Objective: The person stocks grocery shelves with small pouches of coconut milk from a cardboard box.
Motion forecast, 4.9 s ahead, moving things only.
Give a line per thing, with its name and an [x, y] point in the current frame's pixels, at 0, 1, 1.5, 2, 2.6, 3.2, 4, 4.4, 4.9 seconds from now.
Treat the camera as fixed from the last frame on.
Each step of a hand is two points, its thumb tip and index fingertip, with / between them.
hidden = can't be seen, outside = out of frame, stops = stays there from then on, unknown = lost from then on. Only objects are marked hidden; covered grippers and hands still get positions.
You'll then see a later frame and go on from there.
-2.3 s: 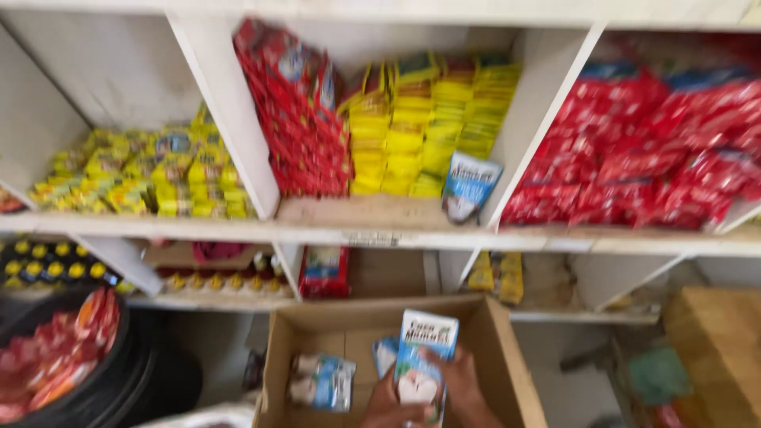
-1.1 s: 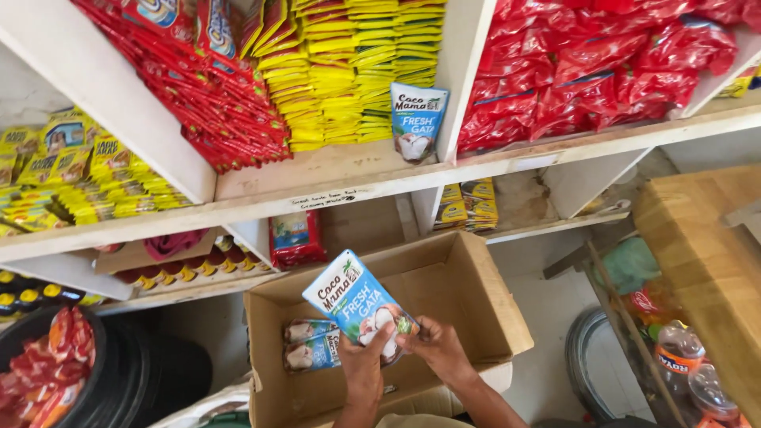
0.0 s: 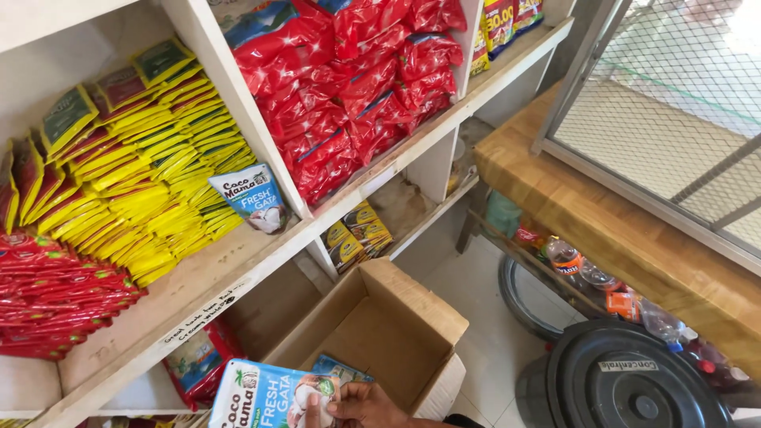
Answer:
blue Coco Mama coconut milk pouch: [274, 401] [250, 423] [239, 426] [299, 408] [313, 406] [291, 361] [221, 228] [226, 227] [227, 225]
right hand: [332, 405]/[333, 404] outside [320, 411]/[326, 413] [328, 386]/[327, 386] [330, 392]/[336, 391] [323, 339]/[326, 340] [252, 223]/[252, 226] [258, 224]/[259, 225] [259, 224]/[261, 224]

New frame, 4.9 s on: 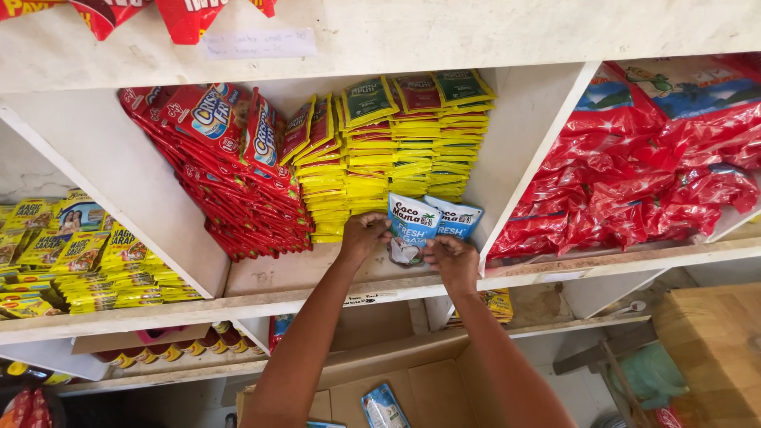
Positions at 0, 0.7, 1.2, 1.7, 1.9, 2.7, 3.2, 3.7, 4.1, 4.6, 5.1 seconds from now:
left hand: [389, 220]/[390, 219] [385, 224]/[385, 224] [380, 222]/[382, 223] [371, 249]/[368, 241] [342, 316]/[345, 312] outside outside outside outside outside outside
right hand: [429, 241]/[428, 241] [426, 240]/[424, 240] [423, 237]/[422, 239] [440, 271]/[437, 264] [441, 343]/[438, 340] outside outside outside outside outside outside

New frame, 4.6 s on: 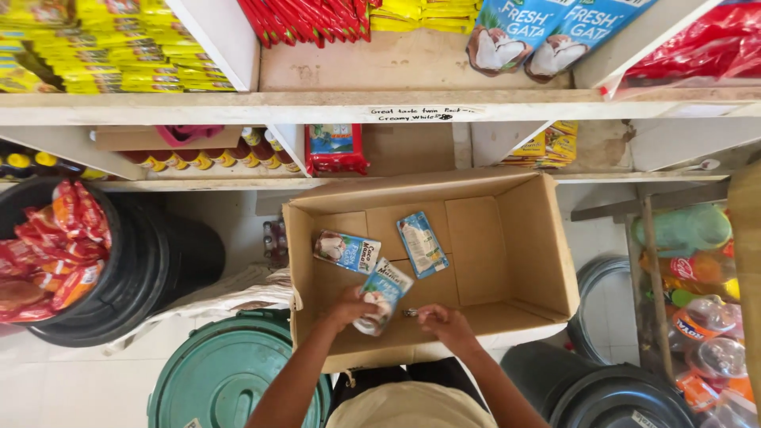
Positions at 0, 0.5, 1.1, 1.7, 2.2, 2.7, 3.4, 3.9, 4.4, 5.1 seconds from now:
blue Coco Mama coconut milk pouch marked 50: [380, 297] [433, 314] [433, 341] [405, 318] [439, 328] [434, 312] [443, 339] [461, 353] [448, 317] [450, 308]
left hand: [382, 311]/[383, 296] [423, 351]/[416, 298] [431, 360]/[431, 316] [409, 293]/[414, 284] [444, 309]/[440, 287] [440, 304]/[435, 278] [445, 345]/[443, 316] [455, 355]/[454, 319] [440, 321]/[434, 290] [406, 274]/[410, 271]
right hand: [421, 325]/[416, 315] [438, 304]/[433, 296] [460, 283]/[454, 278] [440, 339]/[441, 314] [485, 338]/[492, 303] [470, 325]/[475, 299] [476, 314]/[469, 292] [482, 305]/[479, 295] [465, 315]/[461, 302] [466, 290]/[461, 288]

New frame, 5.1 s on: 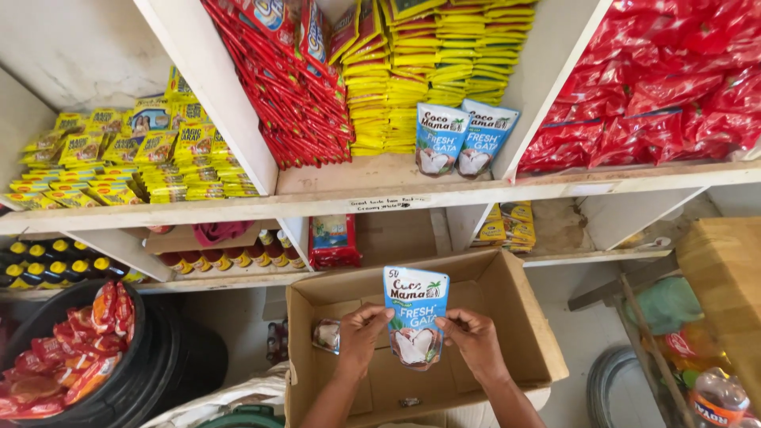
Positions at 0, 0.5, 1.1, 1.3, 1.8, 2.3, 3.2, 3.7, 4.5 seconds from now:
blue Coco Mama coconut milk pouch marked 50: [416, 317] [421, 215] [415, 144] [414, 147] [412, 147] [408, 145] [406, 146] [407, 146] [403, 156]
left hand: [389, 310]/[394, 309] [392, 212]/[393, 214] [391, 138]/[393, 140] [391, 142]/[394, 145] [391, 142]/[394, 146] [387, 143]/[390, 145] [403, 176]/[394, 164] [404, 173]/[394, 166] [363, 221]/[366, 206]
right hand: [439, 320]/[437, 321] [444, 230]/[447, 233] [436, 153]/[438, 150] [434, 156]/[436, 152] [432, 156]/[433, 154] [430, 156]/[432, 152] [446, 199]/[445, 192] [439, 272]/[439, 266] [447, 330]/[447, 330]

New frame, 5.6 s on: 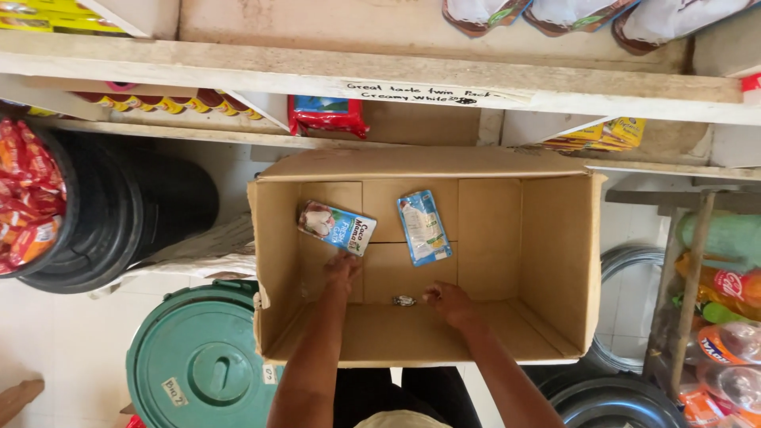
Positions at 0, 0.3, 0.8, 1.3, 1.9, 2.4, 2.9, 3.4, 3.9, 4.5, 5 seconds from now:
blue Coco Mama coconut milk pouch: [337, 227] [335, 228] [334, 215] [331, 232] [373, 303] [399, 296] [430, 288] [426, 292] [434, 295] [434, 298] [438, 273]
left hand: [357, 252]/[350, 247] [357, 236]/[352, 244] [350, 219]/[351, 228] [336, 235]/[336, 241] [360, 309]/[360, 310] [384, 345]/[385, 342] [351, 323]/[402, 335] [437, 383]/[451, 365] outside/[457, 381] outside/[446, 378] outside/[432, 354]
right hand: [423, 296]/[427, 291] [425, 296]/[428, 292] [426, 298]/[428, 295] [424, 308]/[428, 304] [412, 334]/[421, 298] unknown

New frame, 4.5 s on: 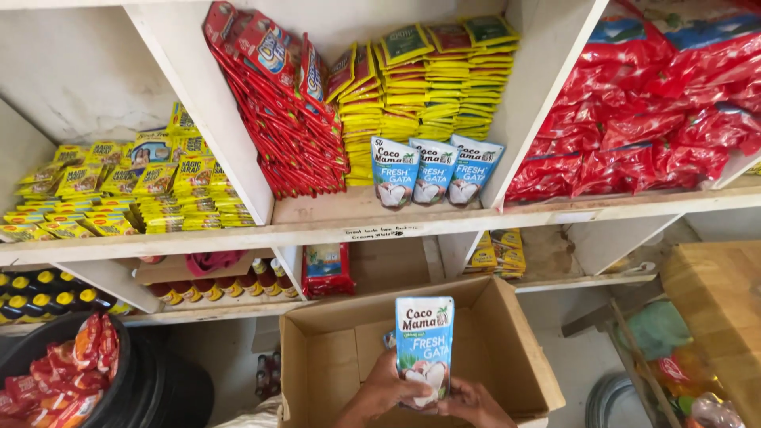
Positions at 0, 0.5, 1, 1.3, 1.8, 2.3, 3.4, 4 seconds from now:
blue Coco Mama coconut milk pouch: [423, 351] [427, 351] [412, 315] [414, 301] [426, 216] [400, 180] [364, 178] [366, 181]
left hand: [429, 389]/[429, 356] [416, 393]/[419, 348] [390, 323]/[401, 316] [392, 308]/[398, 306] [400, 222]/[400, 216] [377, 182]/[376, 179] [370, 212]/[353, 193] [369, 211]/[353, 198]
right hand: [437, 407]/[425, 384] [433, 379]/[424, 365] [429, 337]/[417, 322] [429, 318]/[425, 312] [444, 234]/[440, 232] [419, 196]/[417, 195] [383, 193]/[382, 193] [401, 205]/[400, 204]

